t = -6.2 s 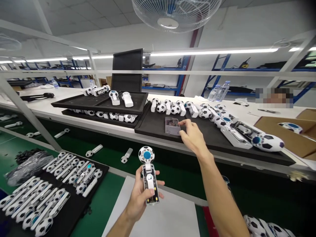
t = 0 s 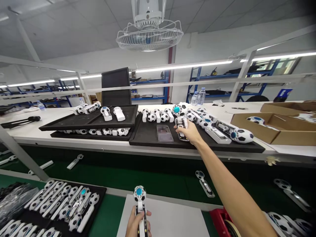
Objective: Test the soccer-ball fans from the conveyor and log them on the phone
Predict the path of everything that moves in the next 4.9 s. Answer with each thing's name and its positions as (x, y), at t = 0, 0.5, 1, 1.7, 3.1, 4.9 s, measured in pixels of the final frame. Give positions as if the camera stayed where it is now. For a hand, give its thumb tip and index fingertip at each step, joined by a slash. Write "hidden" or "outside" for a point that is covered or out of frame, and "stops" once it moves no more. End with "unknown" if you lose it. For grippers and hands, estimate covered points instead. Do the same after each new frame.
white soccer-ball handheld fan with blue center: (141, 211) (149, 208) (160, 205) (164, 175) (181, 187) (120, 195)
white soccer-ball handheld fan with blue center: (181, 123) (180, 210) (185, 196) (193, 173) (204, 180) hidden
right hand: (177, 129)/(177, 125) (190, 216)/(181, 204) unknown

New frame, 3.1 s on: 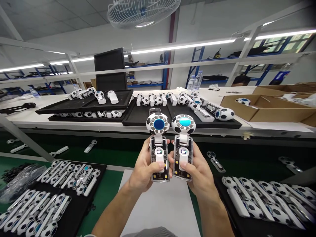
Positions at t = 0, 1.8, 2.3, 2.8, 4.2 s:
white soccer-ball handheld fan with blue center: (159, 147) (110, 155) (107, 177) (125, 180) (154, 168)
white soccer-ball handheld fan with blue center: (183, 147) hidden (168, 168) hidden (182, 157)
left hand: (167, 162)/(164, 140) (124, 149)/(119, 149) (116, 165)/(112, 170) (132, 170)/(127, 173) (161, 160)/(158, 159)

